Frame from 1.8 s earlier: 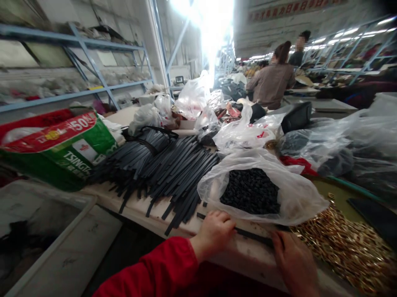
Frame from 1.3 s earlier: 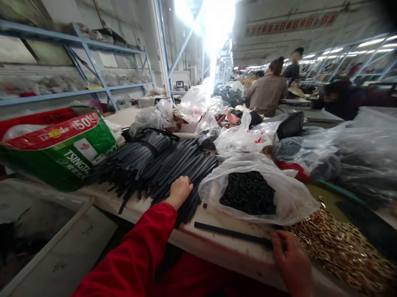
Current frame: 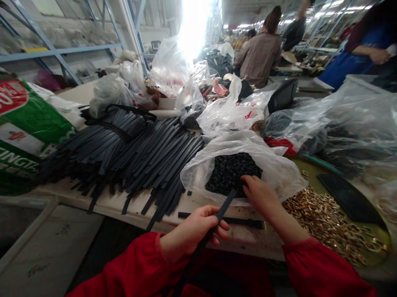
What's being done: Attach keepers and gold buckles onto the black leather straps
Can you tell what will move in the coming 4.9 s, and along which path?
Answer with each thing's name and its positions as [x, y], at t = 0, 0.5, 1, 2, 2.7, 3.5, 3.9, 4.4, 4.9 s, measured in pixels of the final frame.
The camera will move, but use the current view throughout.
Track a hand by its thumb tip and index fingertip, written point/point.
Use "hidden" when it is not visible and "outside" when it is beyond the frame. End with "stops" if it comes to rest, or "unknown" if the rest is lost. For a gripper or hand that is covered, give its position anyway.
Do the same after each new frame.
black leather strap: [203, 243] [213, 260] [230, 243] [207, 277] [209, 275] [219, 269] [218, 263] [215, 265] [214, 284]
small black keeper loop: hidden [250, 217] [288, 260] [247, 242] [244, 252] [251, 259] [251, 242] [239, 238] [237, 254]
left hand: [222, 221]/[226, 215] [232, 254]/[244, 247] [179, 234]/[175, 235] [233, 263]/[247, 256] [233, 259]/[229, 268] [235, 271]/[233, 284] [237, 262]/[245, 255] [235, 256]/[245, 232] [231, 274]/[243, 254]
right hand: [246, 185]/[243, 179] [250, 222]/[246, 211] [286, 258]/[286, 251] [249, 243]/[246, 246] [246, 259]/[248, 259] [253, 263]/[250, 254] [261, 243]/[255, 235] [281, 202]/[283, 202] [303, 208]/[298, 204]

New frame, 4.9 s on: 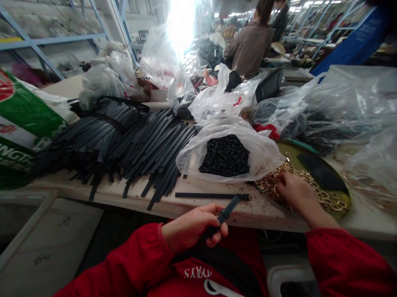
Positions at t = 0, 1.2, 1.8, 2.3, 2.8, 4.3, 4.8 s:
black leather strap: [206, 237] [202, 217] [207, 227] [208, 225] [208, 230] [210, 220] [210, 197]
gold buckle: hidden [227, 210] [231, 214] [225, 214] [226, 221] [225, 217] hidden
left hand: [220, 227]/[230, 215] [225, 207]/[221, 211] [225, 219]/[225, 227] [226, 222]/[225, 223] [225, 225]/[222, 227] [229, 223]/[220, 226] [222, 199]/[223, 200]
right hand: [282, 180]/[280, 179] [229, 217]/[229, 213] [235, 215]/[234, 210] [228, 221]/[230, 218] [232, 218]/[231, 221] [226, 221]/[229, 219] [242, 165]/[243, 168]

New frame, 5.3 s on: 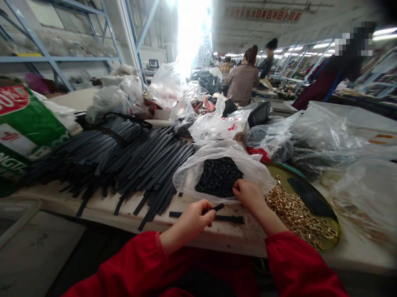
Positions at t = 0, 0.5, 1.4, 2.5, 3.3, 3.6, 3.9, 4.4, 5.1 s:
black leather strap: [198, 216] [195, 225] [206, 233] [205, 234] [204, 255] [210, 254] [212, 261] [213, 270] [214, 281]
gold buckle: hidden hidden hidden hidden [234, 250] hidden hidden hidden [234, 278]
small black keeper loop: [235, 189] [230, 215] [226, 223] [221, 236] [225, 255] [220, 254] [218, 264] [220, 271] [219, 282]
left hand: [215, 212]/[214, 215] [218, 217]/[217, 221] [220, 231]/[222, 235] [218, 234]/[214, 230] [216, 262]/[214, 256] [220, 258]/[217, 255] [219, 266]/[218, 262] [219, 276]/[217, 278] [216, 286]/outside
right hand: [236, 188]/[236, 190] [231, 207]/[230, 216] [229, 222]/[225, 219] [227, 234]/[222, 232] [230, 252]/[233, 259] [224, 248]/[225, 247] [222, 262]/[221, 266] [223, 266]/[224, 271] [225, 276]/[221, 273]

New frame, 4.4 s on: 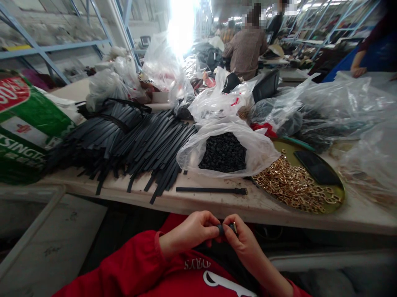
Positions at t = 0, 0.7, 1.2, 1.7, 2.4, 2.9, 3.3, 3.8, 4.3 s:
black leather strap: [216, 229] [217, 237] [217, 237] [217, 235] [199, 238] [205, 242] [215, 257] [215, 247] [202, 246]
gold buckle: hidden [234, 234] [237, 237] hidden hidden hidden hidden [235, 256] [237, 264]
small black keeper loop: [221, 229] [221, 238] [222, 238] [222, 234] [221, 238] [223, 247] [220, 258] [221, 248] [222, 251]
left hand: [220, 232]/[219, 234] [218, 239]/[212, 251] [217, 238]/[212, 245] [219, 238]/[213, 247] [219, 243]/[214, 248] [218, 247]/[218, 248] [215, 256]/[216, 259] [215, 252]/[212, 260] [217, 254]/[211, 261]
right hand: [224, 225]/[225, 230] [226, 233]/[223, 232] [228, 237]/[223, 228] [228, 235]/[227, 239] [227, 238]/[226, 244] [230, 249]/[225, 250] [227, 259]/[222, 259] [223, 251]/[217, 242] [225, 257]/[217, 242]

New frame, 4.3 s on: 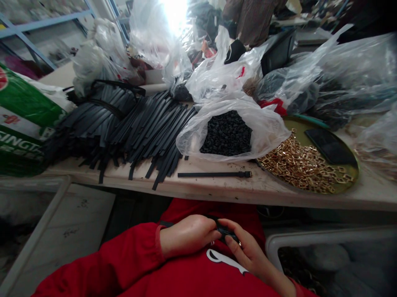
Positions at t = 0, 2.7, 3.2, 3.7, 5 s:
black leather strap: [205, 228] [215, 166] hidden hidden [206, 160]
black leather strap: hidden hidden hidden [168, 140] [201, 186]
left hand: [219, 235]/[213, 241] [224, 171]/[225, 168] [159, 136]/[162, 136] [168, 140]/[169, 142] [214, 173]/[219, 169]
right hand: [228, 237]/[220, 224] [238, 171]/[237, 163] unknown

